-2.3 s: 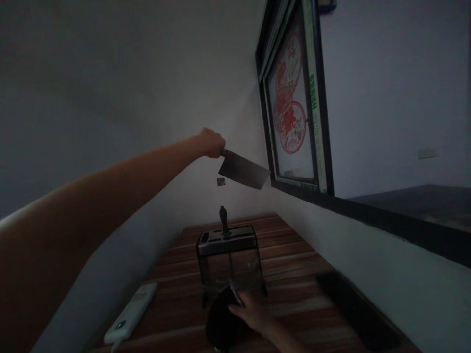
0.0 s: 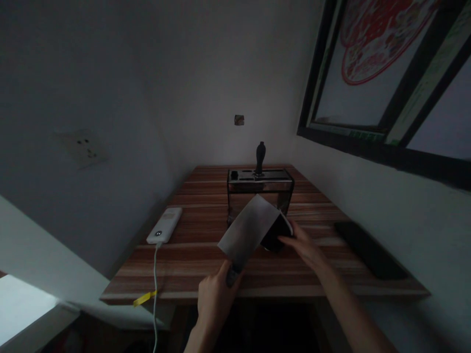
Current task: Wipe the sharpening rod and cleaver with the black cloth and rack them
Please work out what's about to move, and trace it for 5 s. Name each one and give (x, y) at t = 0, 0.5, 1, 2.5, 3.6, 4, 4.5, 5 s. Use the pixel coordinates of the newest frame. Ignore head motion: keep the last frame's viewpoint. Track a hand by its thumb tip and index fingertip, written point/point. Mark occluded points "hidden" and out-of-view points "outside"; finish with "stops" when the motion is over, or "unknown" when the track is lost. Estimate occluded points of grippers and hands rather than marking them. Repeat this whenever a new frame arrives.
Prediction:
black cloth with white edge: (277, 234) (299, 243) (251, 254) (263, 224) (237, 263) (238, 263) (248, 246) (265, 217)
left hand: (238, 272)/(233, 265) (239, 276)/(234, 266) (232, 280)/(234, 271) (237, 280)/(234, 272) (223, 282)/(230, 284) (222, 283)/(229, 286) (230, 278)/(232, 273) (237, 277)/(232, 271)
right hand: (279, 236)/(280, 220) (309, 239)/(319, 235) (246, 266)/(237, 254) (253, 240)/(248, 223) (233, 285)/(221, 264) (231, 286)/(219, 266) (241, 265)/(230, 246) (256, 232)/(250, 214)

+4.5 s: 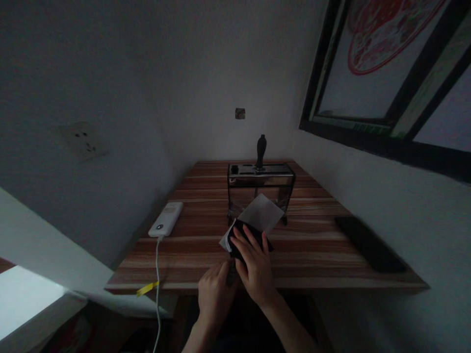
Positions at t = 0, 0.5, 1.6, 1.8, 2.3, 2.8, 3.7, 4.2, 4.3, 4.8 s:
black cloth with white edge: (248, 239) (266, 211) (238, 252) (238, 253) (238, 250) (258, 220) (259, 216) (237, 252) (235, 254) (238, 246)
left hand: (230, 270)/(233, 265) (237, 270)/(233, 263) (223, 275)/(229, 284) (222, 275)/(229, 283) (222, 274)/(228, 282) (237, 269)/(233, 263) (236, 269)/(233, 263) (222, 277)/(229, 283) (221, 277)/(229, 281) (224, 273)/(231, 278)
right hand: (241, 258)/(230, 239) (257, 226)/(251, 208) (229, 271)/(219, 250) (231, 273)/(219, 252) (227, 268)/(218, 247) (247, 234)/(240, 217) (247, 231)/(241, 213) (227, 271)/(217, 250) (226, 273)/(216, 253) (226, 266)/(220, 246)

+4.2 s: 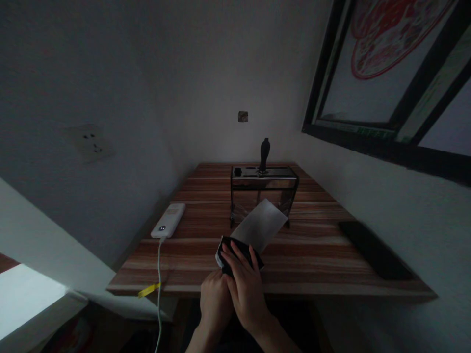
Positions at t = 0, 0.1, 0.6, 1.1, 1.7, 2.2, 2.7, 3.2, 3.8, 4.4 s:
black cloth with white edge: (239, 255) (237, 258) (241, 250) (265, 219) (274, 210) (249, 238) (244, 244) (253, 234) (273, 211) (265, 220)
left hand: (223, 280)/(231, 287) (223, 280)/(231, 285) (226, 277)/(232, 282) (241, 273)/(236, 266) (241, 274)/(236, 266) (230, 275)/(234, 272) (227, 274)/(234, 280) (236, 275)/(235, 272) (241, 273)/(236, 268) (241, 273)/(236, 267)
right hand: (229, 274)/(220, 253) (228, 277)/(219, 256) (228, 270)/(222, 249) (252, 233)/(248, 216) (261, 220)/(259, 203) (235, 255)/(231, 233) (230, 268)/(222, 246) (237, 256)/(232, 234) (256, 226)/(254, 208) (247, 238)/(246, 217)

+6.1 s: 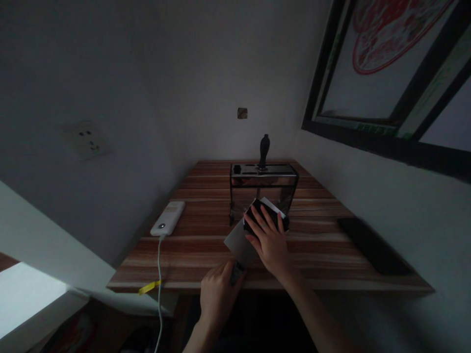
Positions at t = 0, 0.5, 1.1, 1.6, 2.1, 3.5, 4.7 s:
black cloth with white edge: (264, 218) (274, 207) (250, 235) (245, 244) (246, 242) (260, 223) (248, 237)
left hand: (241, 270)/(236, 263) (241, 270)/(236, 264) (230, 274)/(234, 268) (228, 275)/(236, 274) (229, 274)/(236, 272) (239, 271)/(236, 263) (231, 274)/(235, 270)
right hand: (248, 235)/(245, 215) (256, 221)/(257, 201) (232, 259)/(229, 233) (227, 270)/(223, 244) (229, 267)/(225, 243) (242, 241)/(239, 220) (232, 258)/(226, 237)

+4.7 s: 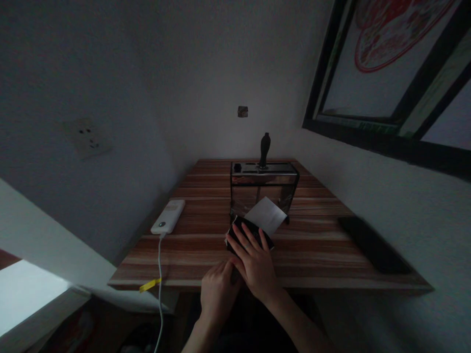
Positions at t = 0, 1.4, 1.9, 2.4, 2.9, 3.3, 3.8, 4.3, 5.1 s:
black cloth with white edge: (249, 235) (252, 231) (244, 241) (253, 231) (273, 207) (275, 207) (248, 239) (246, 244) (265, 217)
left hand: (231, 272)/(235, 268) (232, 270)/(235, 267) (226, 271)/(235, 272) (236, 272)/(236, 265) (242, 269)/(237, 263) (242, 270)/(237, 262) (229, 272)/(235, 270) (228, 273)/(236, 271) (242, 270)/(237, 262)
right hand: (232, 257)/(227, 235) (233, 251)/(230, 229) (228, 264)/(221, 242) (237, 249)/(232, 230) (258, 218)/(256, 202) (258, 218)/(258, 201) (230, 261)/(227, 236) (225, 270)/(225, 242) (251, 232)/(247, 214)

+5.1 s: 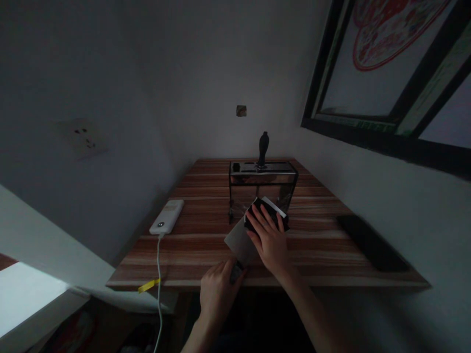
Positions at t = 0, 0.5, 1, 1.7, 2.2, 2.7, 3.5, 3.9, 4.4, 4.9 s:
steel cleaver: (252, 232) (251, 232) (251, 233) (256, 239) (266, 248) (263, 236) (248, 225) (248, 222) (252, 224) (253, 228)
black cloth with white edge: (264, 217) (272, 206) (276, 209) (293, 223) hidden hidden (282, 228) (277, 237) stops
left hand: (241, 269)/(236, 262) (240, 269)/(236, 262) (241, 269)/(237, 263) (236, 272)/(237, 265) (246, 283)/(243, 275) (248, 284)/(244, 277) (241, 260)/(237, 273) (246, 256)/(239, 264) (246, 253)/(242, 256) (238, 254)/(231, 245)
right hand: (249, 231)/(246, 213) (258, 218)/(256, 201) (271, 212)/(271, 196) (298, 217)/(296, 212) unknown

